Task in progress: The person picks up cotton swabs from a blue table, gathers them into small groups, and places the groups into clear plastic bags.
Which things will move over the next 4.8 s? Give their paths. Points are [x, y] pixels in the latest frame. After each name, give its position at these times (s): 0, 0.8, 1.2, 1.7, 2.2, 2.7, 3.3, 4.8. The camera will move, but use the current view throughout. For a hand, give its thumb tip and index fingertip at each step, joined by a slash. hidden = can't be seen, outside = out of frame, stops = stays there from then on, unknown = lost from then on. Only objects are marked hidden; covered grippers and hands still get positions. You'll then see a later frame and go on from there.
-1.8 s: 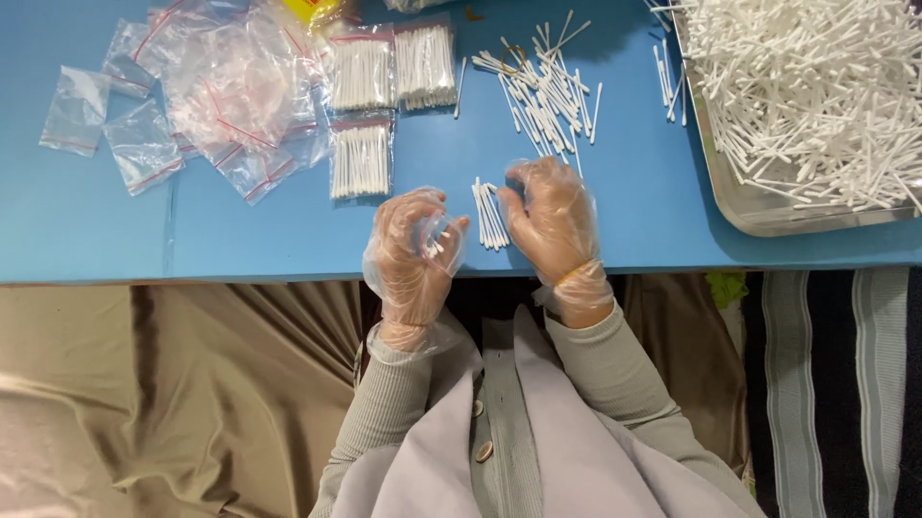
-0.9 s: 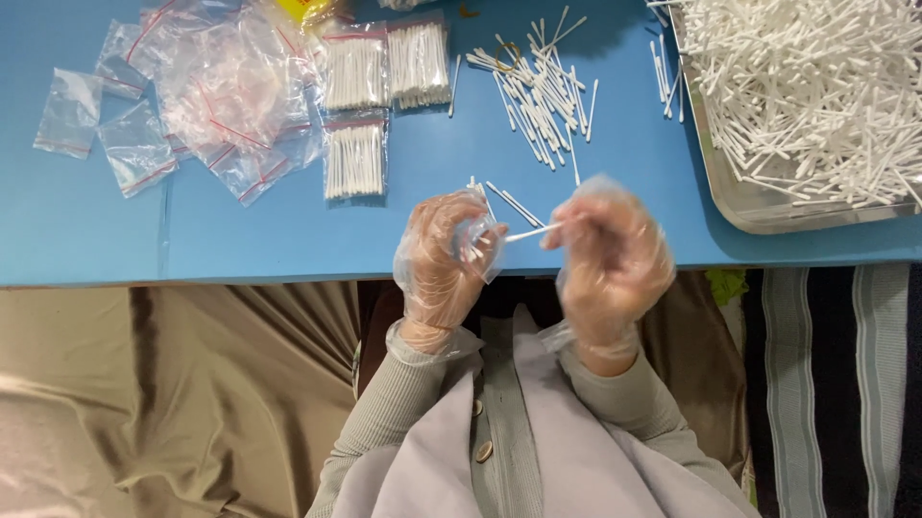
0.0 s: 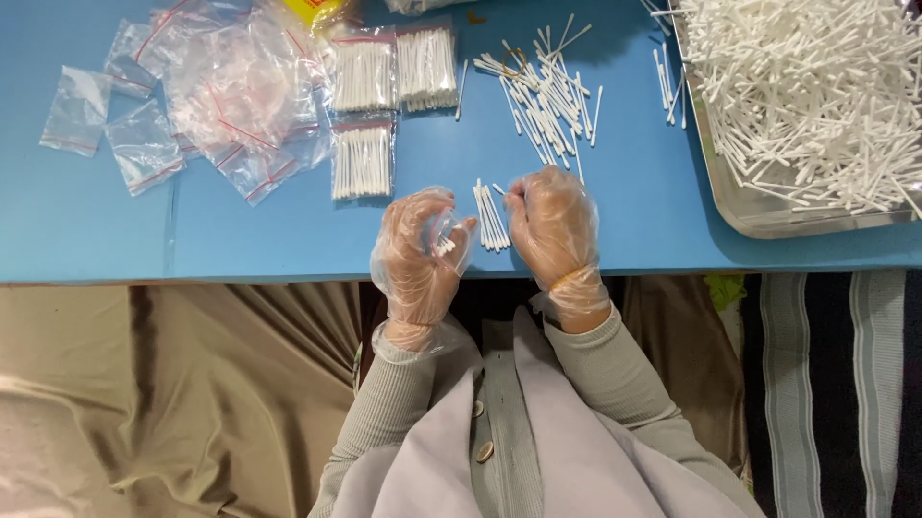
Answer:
small clear zip bag with red seal: [447, 237] [468, 240] [468, 242] [445, 241] [481, 244] [473, 239] [439, 233] [448, 236]
white cotton swab: [511, 193] [525, 233] hidden hidden hidden hidden hidden hidden
white cotton swab: [501, 191] [501, 191] [501, 191] [505, 191] [553, 232] hidden hidden hidden
left hand: [477, 214]/[453, 210] [500, 218]/[475, 214] [495, 218]/[473, 212] [474, 217]/[452, 213] [514, 221]/[489, 215] [504, 218]/[477, 211] [466, 208]/[442, 204] [480, 219]/[457, 209]
right hand: [508, 199]/[517, 199] [562, 212]/[575, 220] [509, 219]/[507, 222] [512, 193]/[520, 198] [570, 221]/[583, 210] [526, 212]/[523, 213] [486, 201]/[503, 202] [513, 188]/[512, 180]

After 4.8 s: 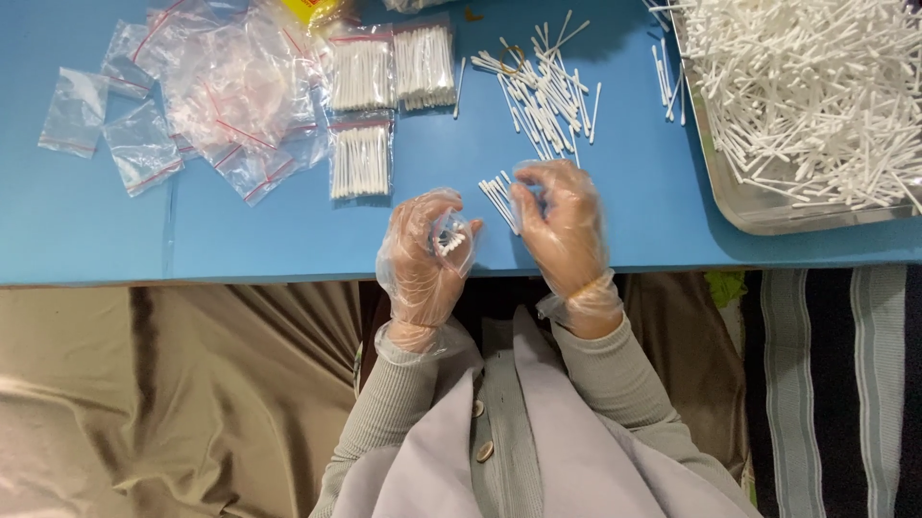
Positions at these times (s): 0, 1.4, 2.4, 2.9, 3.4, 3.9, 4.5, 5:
small clear zip bag with red seal: [451, 236] [494, 243] [458, 236] [475, 238] [473, 241] [461, 239] [482, 245] [461, 239]
white cotton swab: [507, 178] [562, 238] hidden hidden hidden hidden hidden hidden
white cotton swab: hidden [531, 210] [520, 182] [582, 216] hidden hidden hidden hidden
white cotton swab: hidden hidden hidden [533, 208] [533, 208] [517, 190] [523, 243] hidden
left hand: [483, 219]/[459, 209] [526, 224]/[501, 212] [487, 215]/[464, 209] [505, 218]/[484, 208] [505, 220]/[480, 210] [491, 220]/[470, 210] [512, 224]/[493, 215] [490, 221]/[470, 212]
right hand: [516, 187]/[514, 179] [605, 213]/[612, 221] [524, 181]/[532, 190] [607, 191]/[611, 184] [568, 184]/[552, 162] [521, 185]/[524, 191] [529, 232]/[556, 231] [511, 192]/[508, 192]

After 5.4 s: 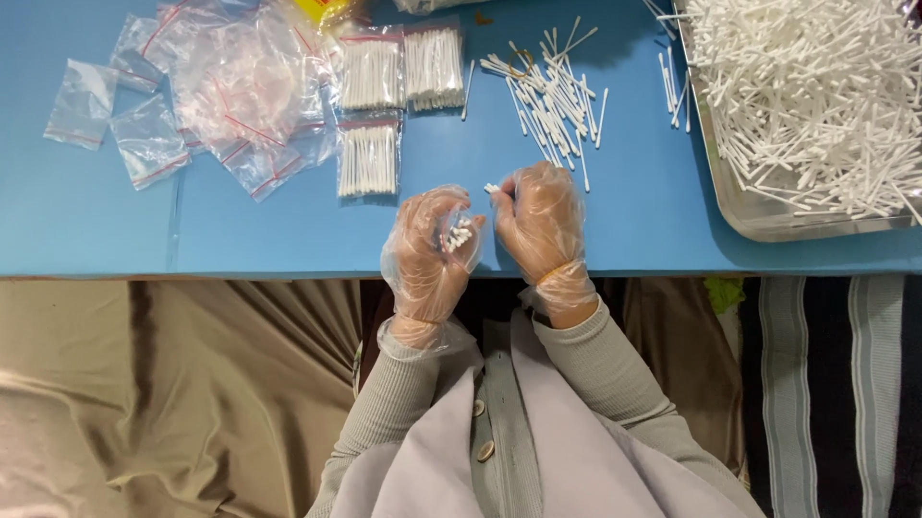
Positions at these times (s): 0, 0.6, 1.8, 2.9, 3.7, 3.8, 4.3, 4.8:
small clear zip bag with red seal: [458, 233] [465, 232] [458, 236] [474, 239] [468, 237] [472, 238] [479, 242] [494, 243]
white cotton swab: [497, 189] [566, 208] hidden hidden hidden hidden hidden hidden
white cotton swab: hidden [518, 202] [501, 190] hidden hidden hidden hidden hidden
white cotton swab: hidden [506, 196] [506, 196] [506, 196] [528, 178] [547, 204] hidden hidden
left hand: [486, 214]/[466, 208] [493, 213]/[473, 206] [488, 216]/[468, 209] [503, 219]/[483, 210] [499, 219]/[477, 211] [501, 220]/[481, 213] [496, 219]/[487, 214] [546, 263]/[552, 222]
right hand: [495, 197]/[506, 199] [528, 177]/[528, 177] [508, 197]/[518, 205] [518, 203]/[506, 192] [532, 180]/[531, 162] [550, 188]/[555, 169] [489, 231]/[490, 224] [508, 246]/[511, 240]

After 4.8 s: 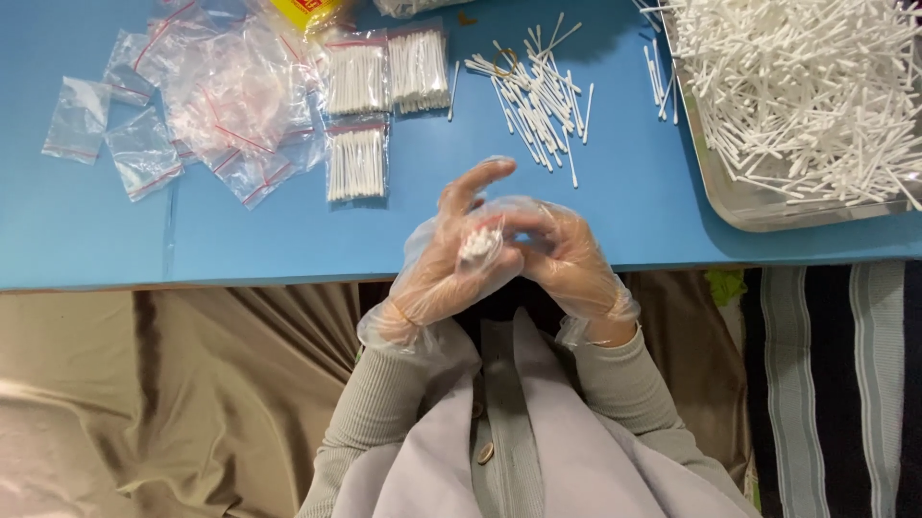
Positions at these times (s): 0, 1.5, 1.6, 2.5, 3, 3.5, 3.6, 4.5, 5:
small clear zip bag with red seal: [481, 242] [518, 219] [519, 221] [524, 221] [514, 227] [515, 232] [515, 236] [520, 253] [523, 251]
left hand: [530, 260]/[538, 220] [492, 222]/[504, 223] [476, 218]/[500, 212] [524, 236]/[511, 233] [515, 224]/[506, 247] [518, 226]/[507, 247] [520, 228]/[509, 249] [530, 243]/[521, 249] [528, 239]/[520, 244]
right hand: [497, 245]/[500, 238] [521, 260]/[544, 254] [524, 261]/[543, 254] [522, 227]/[532, 223] [526, 227]/[538, 197] [542, 229]/[541, 220] [541, 237]/[537, 228] [540, 246]/[531, 237] [547, 246]/[547, 249]

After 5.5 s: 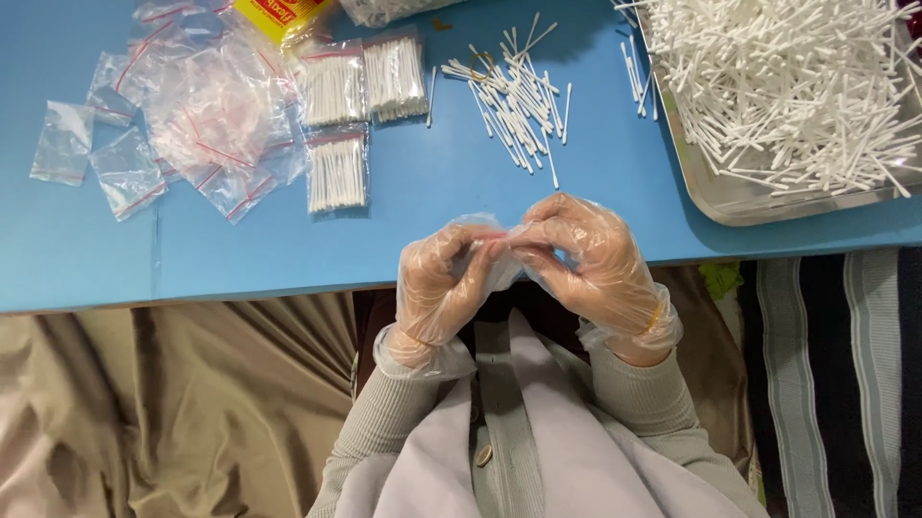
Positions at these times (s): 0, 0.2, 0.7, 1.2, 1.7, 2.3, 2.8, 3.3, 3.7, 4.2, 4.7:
small clear zip bag with red seal: [500, 255] [502, 256] [498, 251] [503, 248] [507, 249] [490, 247] [483, 244] [483, 232] [416, 212] [338, 158] [332, 152]
left hand: [505, 239]/[504, 245] [505, 242]/[505, 245] [492, 235]/[496, 236] [492, 235]/[495, 239] [502, 232]/[507, 236] [477, 226]/[487, 229] [476, 224]/[484, 225] [477, 221]/[468, 216] [399, 210]/[388, 205] [335, 179]/[305, 156] [331, 177]/[309, 156]
right hand: [514, 247]/[511, 247] [514, 243]/[514, 243] [519, 235]/[519, 236] [520, 230]/[522, 241] [514, 229]/[516, 237] [506, 229]/[499, 234] [487, 235]/[485, 223] [490, 221]/[495, 213] [419, 224]/[431, 218] [361, 164]/[386, 125] [370, 155]/[379, 137]

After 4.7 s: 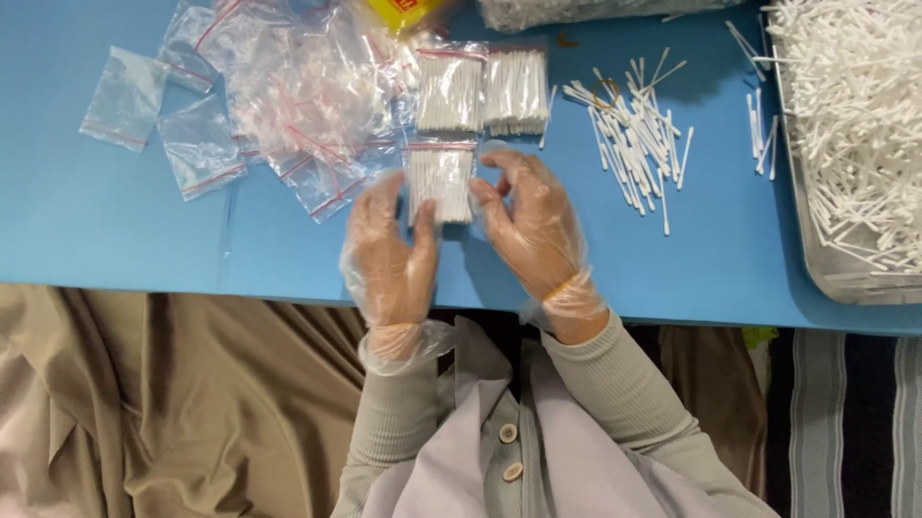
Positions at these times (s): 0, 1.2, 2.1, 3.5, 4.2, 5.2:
white cotton swab: hidden hidden [780, 197] [685, 247] stops
white cotton swab: hidden hidden hidden [653, 151] [651, 195] [632, 237]
left hand: [427, 199]/[408, 173] [620, 194]/[624, 124] [704, 187]/[702, 170] [577, 234]/[566, 245] [626, 182]/[630, 169] [634, 248]/[624, 259]
right hand: [471, 182]/[479, 164] [628, 140]/[652, 142] [692, 183]/[666, 206] [610, 215]/[607, 211] [664, 208]/[654, 221] [626, 232]/[624, 227]

